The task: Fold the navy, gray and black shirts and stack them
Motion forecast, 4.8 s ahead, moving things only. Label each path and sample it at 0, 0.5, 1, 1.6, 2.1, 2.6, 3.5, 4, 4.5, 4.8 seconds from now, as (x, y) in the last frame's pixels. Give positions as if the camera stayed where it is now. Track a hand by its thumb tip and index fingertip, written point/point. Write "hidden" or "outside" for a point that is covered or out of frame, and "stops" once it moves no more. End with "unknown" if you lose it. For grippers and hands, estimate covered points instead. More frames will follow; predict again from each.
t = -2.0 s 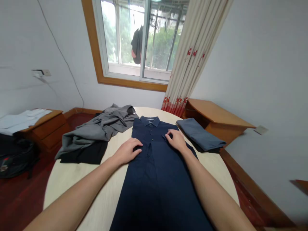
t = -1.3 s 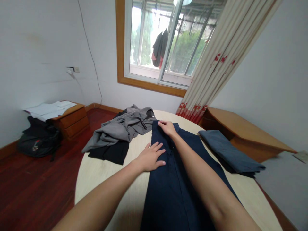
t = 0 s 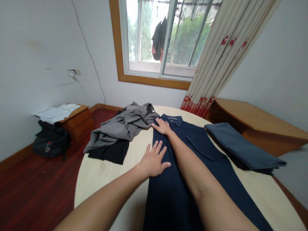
navy collared shirt: (183, 164) (187, 176) (187, 176) (187, 161) (183, 168) (183, 168) (187, 170) (186, 170) (184, 166) (186, 167)
left hand: (171, 163)/(166, 148) (171, 165)/(167, 148) (172, 166)/(169, 150) (174, 164)/(169, 150) (174, 168)/(168, 152) (173, 191)/(165, 167) outside outside outside/(170, 224) outside
right hand: (152, 124)/(154, 119) (164, 140)/(163, 132) (160, 125)/(161, 122) (159, 122)/(164, 118) (158, 127)/(162, 123) (179, 178)/(177, 164) outside outside (181, 213)/(177, 189) (179, 212)/(176, 187)

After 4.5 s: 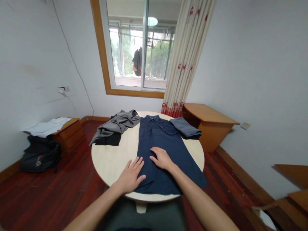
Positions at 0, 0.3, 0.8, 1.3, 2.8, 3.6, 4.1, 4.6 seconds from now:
navy collared shirt: (160, 148) (161, 147) (158, 150) (158, 149) (156, 147) (154, 145) (155, 148) (154, 142)
left hand: (145, 175)/(146, 161) (143, 189)/(146, 172) (131, 180)/(128, 184) (178, 206)/(175, 187) (167, 171)/(166, 167) (166, 179)/(162, 177) unknown
right hand: (151, 156)/(150, 149) (150, 157)/(150, 149) (157, 157)/(157, 150) (183, 160)/(184, 151) (171, 130)/(171, 129) (159, 126)/(159, 125) (157, 124)/(160, 122) (160, 119)/(162, 118)

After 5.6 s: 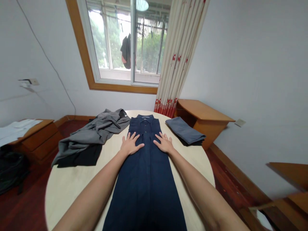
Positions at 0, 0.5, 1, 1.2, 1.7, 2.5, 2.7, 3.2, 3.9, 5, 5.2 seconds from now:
navy collared shirt: (145, 157) (146, 147) (147, 146) (148, 148) (148, 153) (148, 153) (148, 153) (148, 153) (149, 158) (145, 161) (146, 179)
left hand: (144, 144)/(139, 135) (146, 132)/(141, 126) (142, 144)/(142, 136) (140, 163)/(141, 150) (136, 193)/(142, 181) (136, 182)/(139, 166) (120, 174)/(130, 165) (128, 166)/(134, 164) (127, 144)/(126, 144) (121, 183)/(120, 166) (120, 203)/(120, 175)
right hand: (153, 141)/(155, 135) (154, 129)/(156, 125) (154, 145)/(155, 137) (157, 168)/(156, 153) (157, 182)/(154, 167) (158, 174)/(157, 160) (172, 163)/(167, 155) (170, 166)/(165, 159) unknown

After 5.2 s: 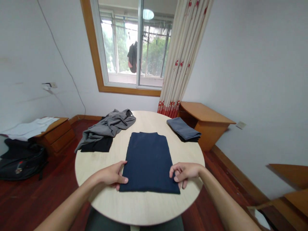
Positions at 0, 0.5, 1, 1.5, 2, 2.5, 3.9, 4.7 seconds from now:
navy collared shirt: (149, 160) (149, 160) (148, 160) (148, 159) (148, 159) (148, 159) (150, 157) (147, 141)
left hand: (129, 177)/(128, 161) (136, 137)/(134, 131) (134, 138)/(134, 132) (140, 170)/(141, 158) (145, 177)/(145, 160) (143, 142)/(142, 135) (124, 168)/(134, 166) (132, 146)/(130, 140)
right hand: (173, 177)/(170, 173) (163, 141)/(162, 137) (162, 141)/(161, 137) (155, 167)/(156, 156) (154, 170)/(156, 157) (149, 141)/(151, 135) (171, 167)/(165, 165) (164, 145)/(164, 140)

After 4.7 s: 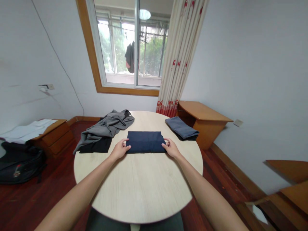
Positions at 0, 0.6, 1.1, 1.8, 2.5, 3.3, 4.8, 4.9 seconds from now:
navy collared shirt: (145, 142) (146, 154) (147, 154) (145, 154) (148, 148) (149, 166) hidden (183, 126)
left hand: (131, 147)/(129, 141) (129, 159)/(128, 155) (132, 143)/(129, 143) (142, 156)/(140, 147) (134, 152)/(133, 145) (139, 144)/(134, 138) (148, 150)/(148, 151) (148, 152)/(149, 152)
right hand: (162, 145)/(163, 140) (166, 156)/(166, 152) (163, 142)/(163, 140) (149, 150)/(150, 144) (157, 145)/(164, 142) (152, 150)/(155, 148) unknown

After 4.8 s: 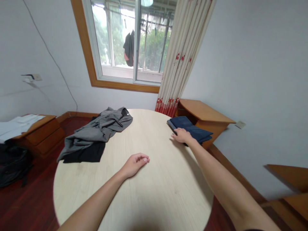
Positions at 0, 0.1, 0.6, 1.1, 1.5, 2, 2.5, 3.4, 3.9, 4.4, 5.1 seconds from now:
gray printed shirt: (98, 128) (98, 128) (98, 128) (101, 128) (100, 128) (121, 136) (121, 135) (129, 133) (129, 134) (136, 129) (136, 129)
left hand: (149, 161)/(149, 159) (150, 162)/(150, 161) (132, 144)/(132, 143) (105, 137)/(100, 131) (105, 134)/(105, 133) (144, 151)/(145, 152) (127, 150)/(126, 144) (127, 150)/(127, 152) (140, 158)/(145, 151) (125, 146)/(125, 138) (118, 142)/(113, 131)

